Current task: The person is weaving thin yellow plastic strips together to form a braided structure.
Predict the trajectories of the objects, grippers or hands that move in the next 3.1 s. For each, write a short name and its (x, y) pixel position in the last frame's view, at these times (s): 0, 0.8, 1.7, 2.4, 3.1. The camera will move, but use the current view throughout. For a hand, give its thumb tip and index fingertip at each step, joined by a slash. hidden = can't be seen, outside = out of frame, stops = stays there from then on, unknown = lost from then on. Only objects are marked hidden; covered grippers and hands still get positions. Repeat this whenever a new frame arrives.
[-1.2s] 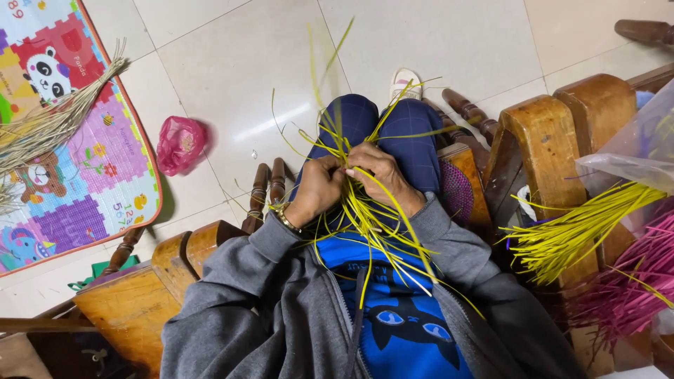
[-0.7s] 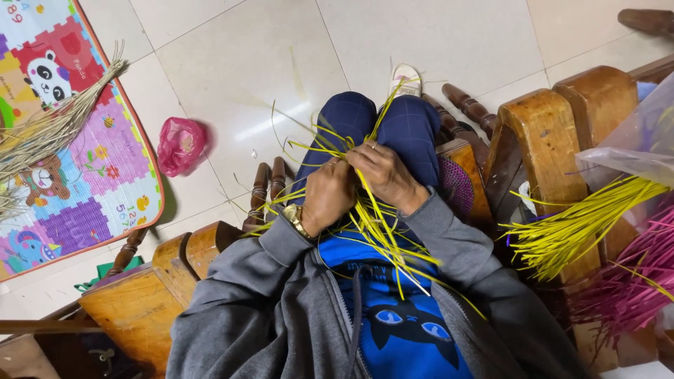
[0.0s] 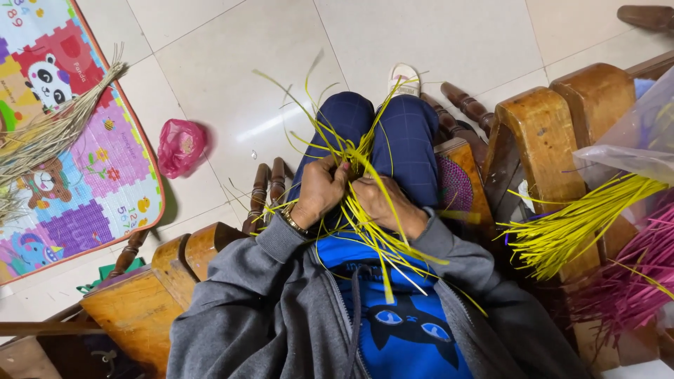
partly woven bunch of yellow plastic strips: (353, 172) (339, 175) (344, 176) (350, 178) (350, 165)
left hand: (342, 164)/(344, 167) (329, 170)/(335, 173) (340, 168)/(338, 169) (340, 167)/(337, 172) (341, 157)/(335, 162)
right hand: (353, 189)/(358, 197) (343, 168)/(335, 167) (345, 161)/(345, 161) (342, 206)/(353, 205) (529, 299)/(520, 288)

